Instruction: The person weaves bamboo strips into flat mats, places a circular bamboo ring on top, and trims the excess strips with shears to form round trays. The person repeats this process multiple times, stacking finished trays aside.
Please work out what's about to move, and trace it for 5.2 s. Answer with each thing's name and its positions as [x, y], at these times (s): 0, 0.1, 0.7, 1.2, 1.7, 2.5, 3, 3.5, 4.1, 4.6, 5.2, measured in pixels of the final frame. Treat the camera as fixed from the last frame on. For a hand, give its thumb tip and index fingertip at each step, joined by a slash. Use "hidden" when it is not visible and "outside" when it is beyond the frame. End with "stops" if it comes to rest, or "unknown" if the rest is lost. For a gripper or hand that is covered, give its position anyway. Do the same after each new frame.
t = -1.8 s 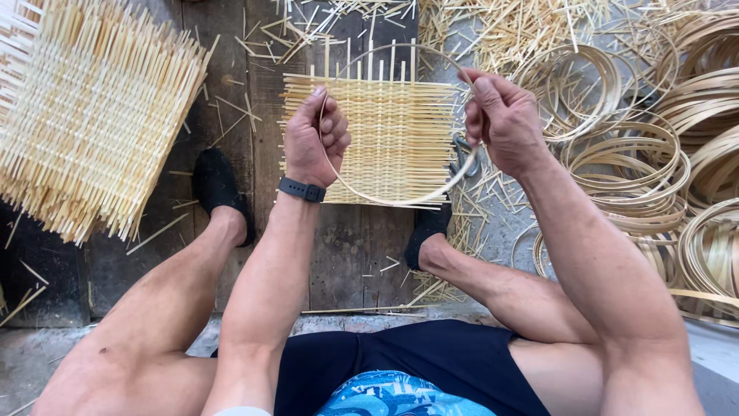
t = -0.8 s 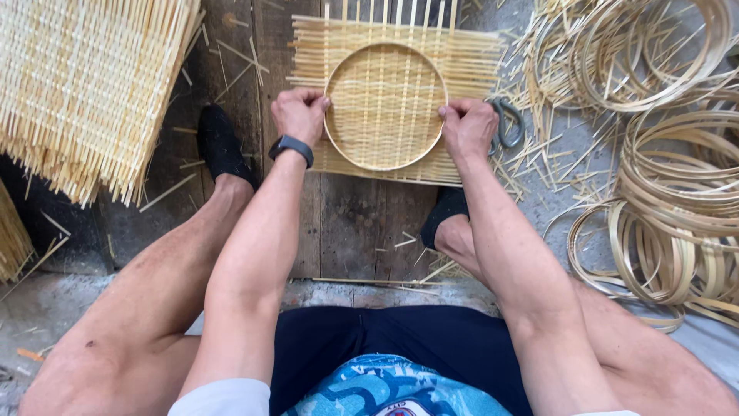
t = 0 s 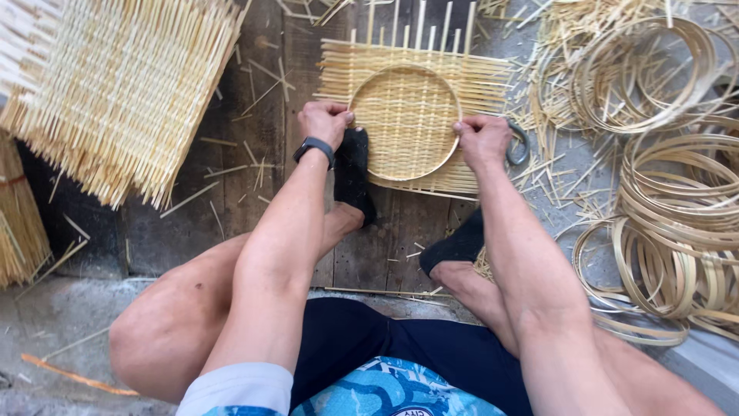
thin bamboo ring: [404, 122] [405, 122] [411, 123] [414, 109] [408, 127] [406, 133] [399, 135] [436, 129] [398, 142] [393, 125] [389, 132]
woven bamboo mat: [409, 118] [409, 118] [412, 115] [416, 100] [409, 121] [411, 130] [402, 132] [445, 125] [407, 144] [400, 121] [393, 125]
round wooden mold with handle: hidden hidden hidden hidden hidden hidden hidden [437, 133] [398, 141] [396, 126] [390, 134]
gray metal shears: [516, 143] [516, 143] [516, 143] [516, 143] [516, 143] [516, 143] [516, 143] [516, 143] [486, 144] [495, 166] [450, 160]
left hand: [348, 114]/[344, 107] [349, 115]/[344, 107] [384, 79]/[378, 64] [401, 58]/[403, 54] [403, 65]/[395, 78] [392, 65]/[368, 41] [355, 96]/[352, 105] [446, 108]/[446, 76] [397, 158]/[380, 129] [403, 148]/[403, 95] [402, 160]/[369, 107]
right hand: [457, 125]/[460, 121] [458, 125]/[461, 124] [388, 190]/[386, 121] [383, 176]/[386, 123] [425, 65]/[420, 63] [394, 47]/[393, 58] [369, 74]/[385, 81] [631, 136]/[633, 134] [481, 174]/[502, 155] [484, 186]/[501, 186] [436, 164]/[437, 182]

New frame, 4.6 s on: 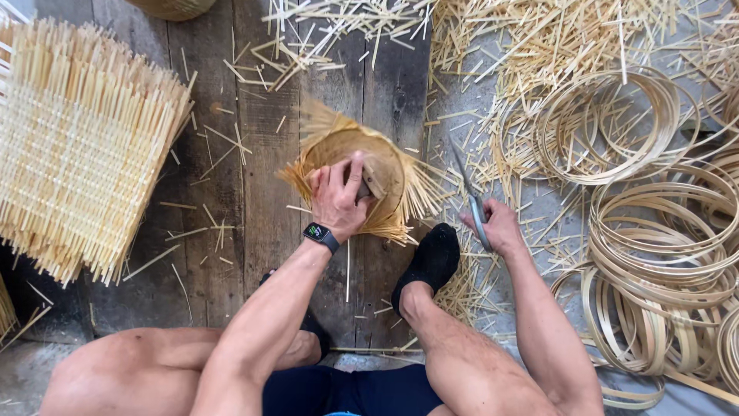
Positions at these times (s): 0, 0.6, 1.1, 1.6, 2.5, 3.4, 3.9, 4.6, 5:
thin bamboo ring: [353, 178] [349, 186] [369, 185] [378, 185] [383, 193] [368, 202] [372, 196] stops
woven bamboo mat: [356, 178] [349, 182] [371, 185] [378, 189] [379, 193] [363, 199] [369, 191] stops
round wooden mold with handle: [356, 178] [351, 187] [371, 188] [381, 187] [385, 193] [370, 201] [373, 197] stops
gray metal shears: [472, 199] [413, 211] [438, 193] [445, 177] [453, 170] [443, 174] [436, 173] [439, 183] [438, 170]
left hand: [368, 196]/[357, 151] [367, 210]/[325, 165] [395, 210]/[351, 162] [392, 216]/[372, 156] [402, 215]/[356, 161] [379, 230]/[366, 168] [397, 214]/[359, 163] [381, 225]/[398, 202] [398, 209]/[357, 160]
right hand: [462, 219]/[481, 217] [399, 214]/[403, 231] [429, 214]/[460, 199] [455, 185]/[471, 183] [474, 177]/[483, 177] [456, 180]/[471, 182] [455, 184]/[469, 180] [446, 186]/[471, 174] [447, 184]/[472, 165]

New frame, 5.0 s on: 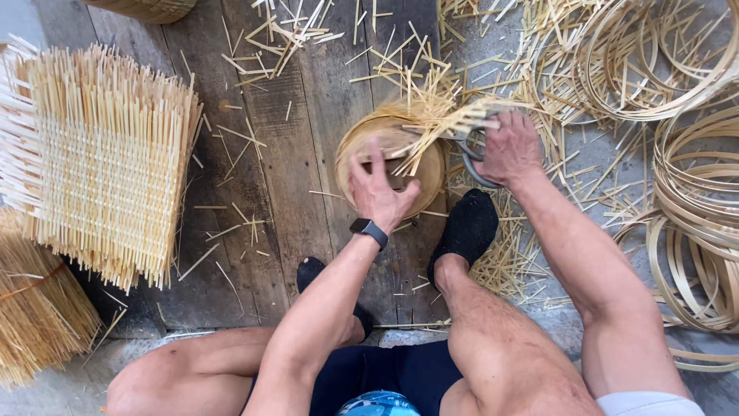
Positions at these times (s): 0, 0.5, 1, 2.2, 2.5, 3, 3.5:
thin bamboo ring: [390, 169] [398, 172] [396, 172] [399, 173] [406, 177] [404, 176] [398, 161]
woven bamboo mat: [390, 168] [398, 172] [396, 172] [399, 173] [406, 177] [404, 176] [398, 163]
round wooden mold with handle: [393, 169] [398, 172] [396, 172] [397, 177] [403, 181] [402, 179] [395, 154]
gray metal shears: [461, 138] [459, 140] [460, 140] [511, 99] [504, 100] stops
left hand: [416, 183]/[369, 136] [412, 197]/[403, 140] [403, 198]/[413, 148] [397, 126]/[389, 119] [419, 126]/[416, 123] [360, 159]/[354, 156] [351, 177]/[355, 177]
right hand: [471, 151]/[497, 127] [476, 139]/[492, 131] [476, 145]/[493, 136] [501, 140]/[532, 117] [444, 162]/[447, 162] [449, 180]/[451, 173] [443, 186]/[437, 183]

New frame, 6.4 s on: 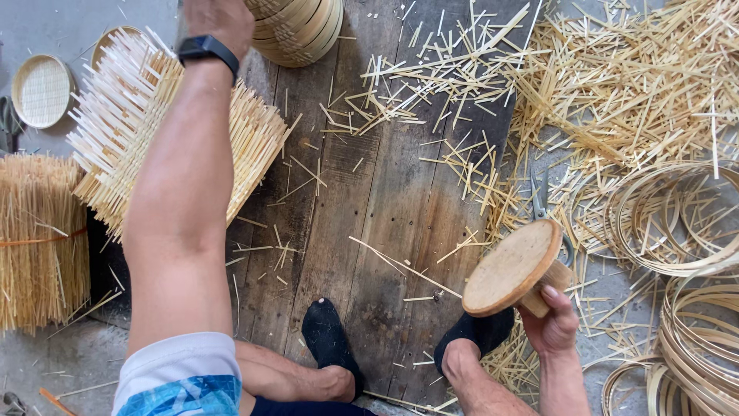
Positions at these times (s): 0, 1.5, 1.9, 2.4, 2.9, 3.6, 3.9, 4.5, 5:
round wooden mold with handle: [516, 270] [425, 215] [425, 215] hidden hidden hidden hidden hidden hidden
woven bamboo mat: hidden [171, 162] [114, 197] [432, 231] [442, 224] [468, 228] stops
thin bamboo ring: hidden hidden hidden hidden hidden hidden hidden [695, 245] outside
left hand: [233, 1]/[238, 7] [230, 211]/[206, 189] [174, 190]/[176, 201] [409, 298]/[425, 279] [378, 221]/[371, 207] [352, 200]/[324, 181] [344, 196]/[320, 179] [336, 193]/[315, 177] [370, 201]/[353, 181]
right hand: [548, 288]/[533, 260] [492, 254]/[478, 251] [494, 247]/[480, 245] [488, 243]/[482, 228] [478, 246]/[484, 233] [626, 266]/[629, 266] [596, 286]/[632, 265] [648, 279]/[647, 270] [738, 273]/[737, 265]

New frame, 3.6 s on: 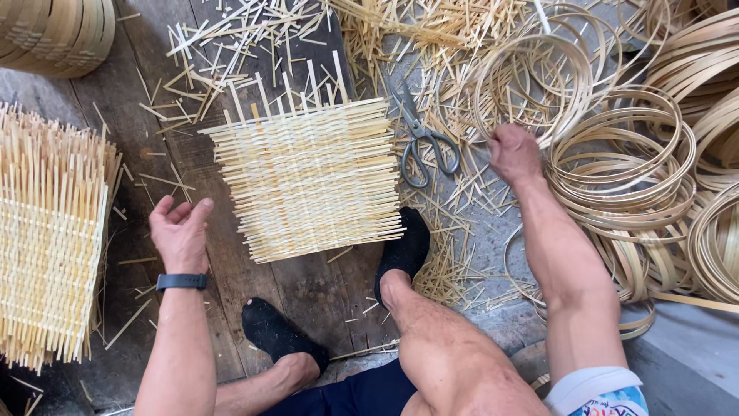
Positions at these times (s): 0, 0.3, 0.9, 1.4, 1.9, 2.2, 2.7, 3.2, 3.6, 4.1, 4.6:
thin bamboo ring: hidden hidden [528, 100] [594, 50] [439, 96] [402, 172] [319, 151] [318, 129] [367, 294] [370, 274] [325, 203]
left hand: [209, 202]/[171, 195] [197, 202]/[164, 195] [182, 203]/[153, 197] [207, 197]/[179, 184] [337, 162]/[355, 142] [265, 178]/[295, 158] [219, 179]/[250, 205] [254, 214]/[277, 190] [277, 178]/[320, 222] [264, 173]/[313, 220] [223, 163]/[239, 189]
right hand: [492, 144]/[495, 142] [475, 174]/[493, 141] [507, 148]/[504, 140] [550, 110]/[548, 104] [547, 181]/[518, 170] [522, 84]/[482, 126] [431, 83]/[410, 129] [451, 116]/[450, 98] [308, 247]/[295, 236] [312, 228]/[302, 223] [406, 141]/[386, 157]

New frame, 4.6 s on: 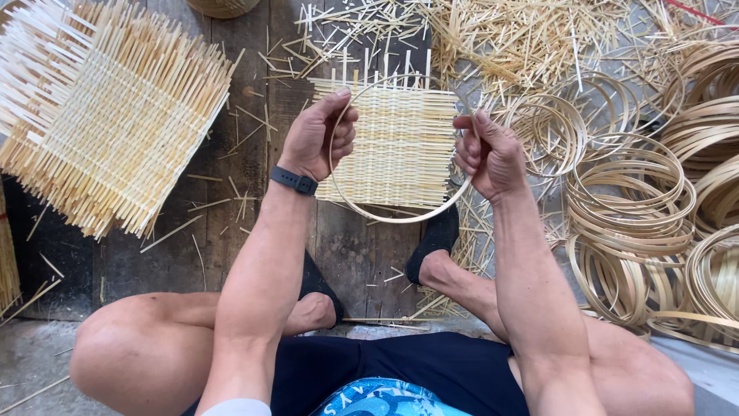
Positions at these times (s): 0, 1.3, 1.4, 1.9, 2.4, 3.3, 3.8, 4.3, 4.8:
woven bamboo mat: [385, 142] [385, 142] [385, 142] [385, 142] [385, 142] [374, 124] [371, 143] [363, 140] [366, 155]
thin bamboo ring: [404, 148] [369, 150] [368, 151] [375, 155] [374, 154] [374, 148] [370, 161] [362, 162] [367, 168]
left hand: [340, 92]/[343, 116] [319, 150]/[319, 142] [319, 151]/[318, 142] [325, 154]/[320, 145] [333, 140]/[324, 132] [374, 97]/[370, 102] [371, 107]/[363, 117] [332, 99]/[328, 96] [327, 136]/[322, 141]
right hand: [484, 112]/[461, 125] [415, 155]/[419, 147] [415, 154]/[419, 148] [423, 156]/[425, 149] [397, 167]/[410, 133] [386, 104]/[386, 98] [394, 111]/[395, 132] [348, 105]/[355, 111] [343, 101]/[356, 104]

